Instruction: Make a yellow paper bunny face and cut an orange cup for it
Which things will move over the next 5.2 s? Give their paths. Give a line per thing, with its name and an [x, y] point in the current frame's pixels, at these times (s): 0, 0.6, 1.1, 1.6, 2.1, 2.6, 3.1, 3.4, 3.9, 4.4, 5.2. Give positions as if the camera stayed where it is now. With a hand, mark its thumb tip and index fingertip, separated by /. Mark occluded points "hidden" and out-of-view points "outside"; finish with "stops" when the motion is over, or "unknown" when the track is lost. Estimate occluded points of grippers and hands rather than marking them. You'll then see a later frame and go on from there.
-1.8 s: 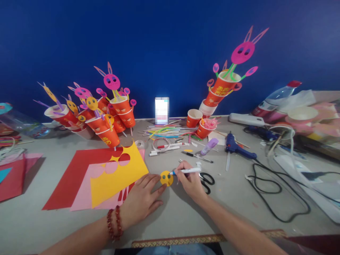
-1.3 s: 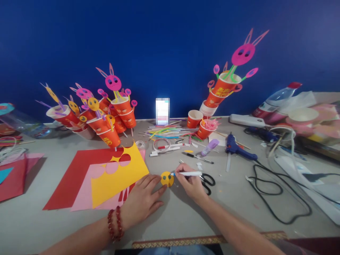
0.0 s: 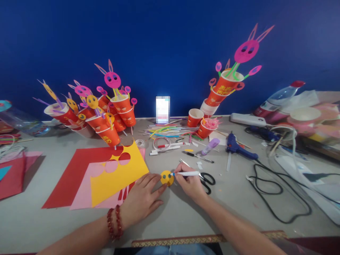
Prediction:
white marker with blue band: [186, 174] [187, 174] [186, 174] [186, 174] [186, 174] [188, 170] [202, 169] [203, 167] [198, 170] [195, 173] [192, 173]
white marker cap: [154, 153] [154, 153] [154, 153] [154, 153] [154, 153] [154, 153] [154, 153] [154, 153] [160, 160] [169, 168] [173, 176]
left hand: [161, 200]/[167, 186] [161, 200]/[167, 186] [161, 200]/[167, 185] [161, 200]/[167, 186] [162, 200]/[167, 186] [162, 199]/[168, 185] [159, 194]/[164, 185] [153, 164]/[154, 165] [156, 154]/[157, 152] [169, 169]/[168, 169] [172, 174]/[171, 177]
right hand: [177, 174]/[176, 177] [178, 175]/[178, 178] [178, 175]/[177, 177] [177, 175]/[178, 178] [177, 174]/[177, 178] [178, 167]/[179, 167] [190, 165]/[190, 166] [196, 163]/[192, 165] [191, 167]/[188, 171] [190, 171]/[186, 172] [186, 169]/[183, 174]

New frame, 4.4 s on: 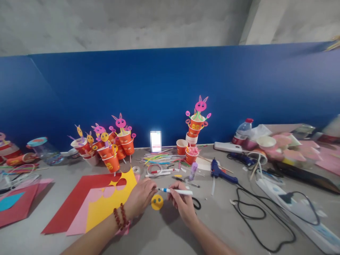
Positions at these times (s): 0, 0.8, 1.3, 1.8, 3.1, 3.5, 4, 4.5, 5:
white marker with blue band: [177, 191] [176, 193] [160, 182] [156, 179] stops
white marker cap: [157, 188] [160, 197] [151, 184] hidden [146, 183] stops
black gel pen: [189, 183] [189, 183] [189, 183] [171, 194] [168, 193] stops
left hand: [156, 189]/[157, 191] [160, 194]/[160, 199] [150, 183]/[149, 185] [159, 203]/[161, 189] [156, 231]/[159, 211] stops
right hand: [171, 187]/[171, 191] [170, 188]/[169, 195] [194, 186]/[191, 185] [179, 198]/[176, 201] [161, 196]/[160, 198] stops

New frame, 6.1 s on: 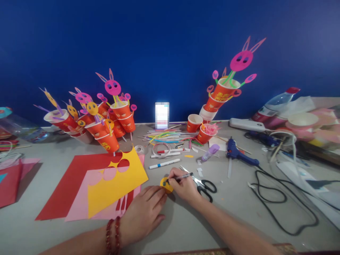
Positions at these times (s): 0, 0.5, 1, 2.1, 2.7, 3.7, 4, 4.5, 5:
black gel pen: [180, 177] [180, 177] [180, 177] [180, 177] [181, 176] [188, 178] stops
right hand: [171, 180]/[170, 183] [171, 178]/[171, 182] [172, 178]/[171, 182] [172, 179]/[172, 183] [172, 178]/[172, 182] [177, 180]/[177, 181] stops

